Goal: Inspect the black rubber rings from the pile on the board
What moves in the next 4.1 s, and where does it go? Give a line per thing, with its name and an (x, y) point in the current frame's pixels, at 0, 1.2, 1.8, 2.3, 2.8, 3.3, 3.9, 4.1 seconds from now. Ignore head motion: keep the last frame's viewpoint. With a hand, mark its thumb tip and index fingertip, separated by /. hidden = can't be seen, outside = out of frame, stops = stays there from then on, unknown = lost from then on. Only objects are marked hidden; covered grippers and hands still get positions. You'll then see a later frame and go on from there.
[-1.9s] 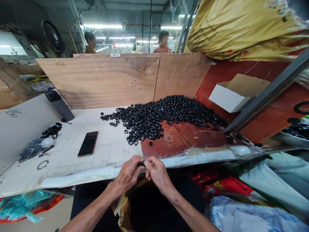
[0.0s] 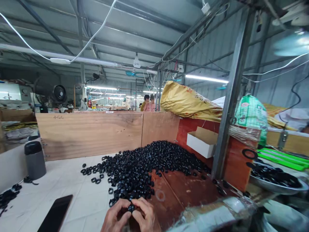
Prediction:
small black rubber ring: (131, 208) (131, 210) (132, 211) (131, 211) (132, 210) (136, 228) outside outside
left hand: (131, 212)/(132, 211) (130, 215)/(133, 212) (133, 215)/(132, 212) (132, 214)/(133, 214) (132, 213)/(133, 210) outside/(137, 228) outside outside
right hand: (133, 211)/(130, 208) (134, 212)/(134, 212) (135, 212)/(133, 204) (135, 208)/(135, 218) (136, 210)/(134, 213) outside outside outside

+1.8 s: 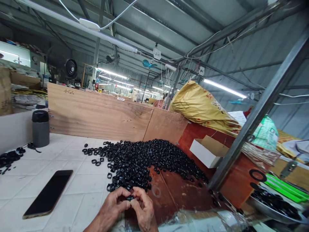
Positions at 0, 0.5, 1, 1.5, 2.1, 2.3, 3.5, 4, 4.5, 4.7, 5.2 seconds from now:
small black rubber ring: (130, 198) (129, 199) (131, 197) (134, 215) outside outside hidden hidden hidden hidden hidden
left hand: (131, 203)/(130, 200) (131, 202)/(131, 202) (131, 201)/(131, 198) (134, 222)/(134, 215) outside outside (124, 200)/(122, 197) (125, 201)/(126, 192) unknown
right hand: (133, 200)/(132, 192) (133, 196)/(131, 205) (134, 199)/(131, 201) (137, 220)/(134, 219) outside outside (129, 198)/(128, 189) (125, 200)/(124, 192) (126, 195)/(125, 188) (129, 198)/(126, 193) (131, 197)/(126, 200)

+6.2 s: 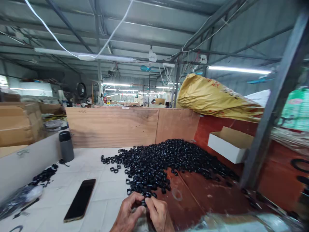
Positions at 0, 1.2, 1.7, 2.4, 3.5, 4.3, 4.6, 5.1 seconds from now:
small black rubber ring: (144, 203) outside hidden hidden hidden hidden hidden hidden
left hand: (144, 207)/(144, 205) outside (146, 209)/(147, 199) (147, 200)/(148, 197) (150, 202)/(151, 198) (152, 202)/(151, 197) (151, 200)/(150, 195) (150, 202)/(150, 195)
right hand: (147, 199)/(147, 213) outside (160, 203)/(158, 196) (157, 200)/(153, 196) (152, 201)/(152, 197) (153, 195)/(151, 191) (153, 196)/(153, 205) (154, 198)/(152, 202)

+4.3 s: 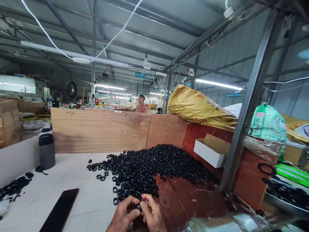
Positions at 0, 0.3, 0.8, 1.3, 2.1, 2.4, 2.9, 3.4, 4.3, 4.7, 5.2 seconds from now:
small black rubber ring: (139, 207) (138, 204) (138, 204) (140, 222) hidden hidden hidden hidden hidden hidden hidden
small black rubber ring: hidden hidden hidden hidden hidden hidden (137, 204) (141, 202) (140, 205) (138, 205) outside
left hand: (140, 211)/(139, 206) (139, 209)/(138, 204) (138, 211)/(138, 204) (141, 225)/(141, 221) (131, 222)/(133, 219) (132, 207)/(134, 206) (138, 212)/(137, 201) (141, 209)/(141, 201) (140, 212)/(140, 206) (140, 211)/(138, 205) outside
right hand: (142, 204)/(140, 199) (142, 204)/(141, 214) (142, 206)/(140, 212) (143, 215)/(142, 226) (148, 219)/(145, 213) (145, 212)/(142, 208) (142, 206)/(139, 202) (145, 205)/(142, 202) (144, 203)/(143, 215) (141, 208)/(142, 214) outside

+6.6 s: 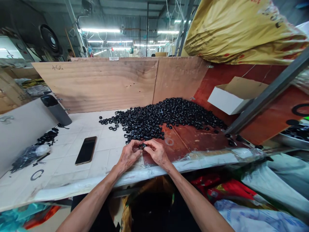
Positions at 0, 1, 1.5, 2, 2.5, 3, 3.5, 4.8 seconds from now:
small black rubber ring: (142, 146) (144, 148) (142, 147) (142, 146) (146, 163) hidden hidden hidden
left hand: (142, 150)/(142, 145) (143, 152)/(144, 150) (141, 152)/(142, 149) (142, 149)/(142, 147) (146, 165)/(147, 163) (138, 169)/(134, 158) (110, 116)/(104, 119) (130, 130)/(126, 127)
right hand: (146, 148)/(144, 145) (146, 146)/(144, 149) (145, 148)/(142, 148) (146, 149)/(144, 149) (149, 161)/(149, 165) (156, 160)/(158, 163) (157, 149)/(160, 145) (156, 131)/(157, 127)

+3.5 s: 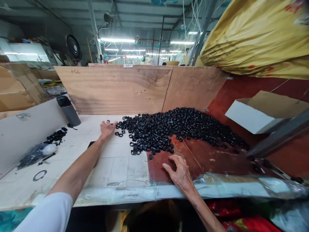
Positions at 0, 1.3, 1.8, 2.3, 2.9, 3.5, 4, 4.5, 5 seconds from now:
pile of black rubber rings: (173, 127) (171, 128) (166, 127) (170, 130) (172, 133) (173, 135) (174, 137) (172, 133) (172, 133)
left hand: (118, 121)/(111, 123) (137, 137)/(133, 133) (137, 139)/(131, 136) (137, 143)/(131, 137) (141, 144)/(136, 140) (143, 174)/(138, 146) (148, 180)/(142, 153) (148, 175)/(148, 177) (147, 177)/(148, 172)
right hand: (165, 163)/(169, 159) (165, 142)/(166, 137) (208, 133)/(213, 133) (177, 130)/(177, 130) (167, 132)/(165, 133) (174, 179)/(176, 152) (163, 164)/(166, 148) (159, 175)/(156, 173) (162, 176)/(159, 175)

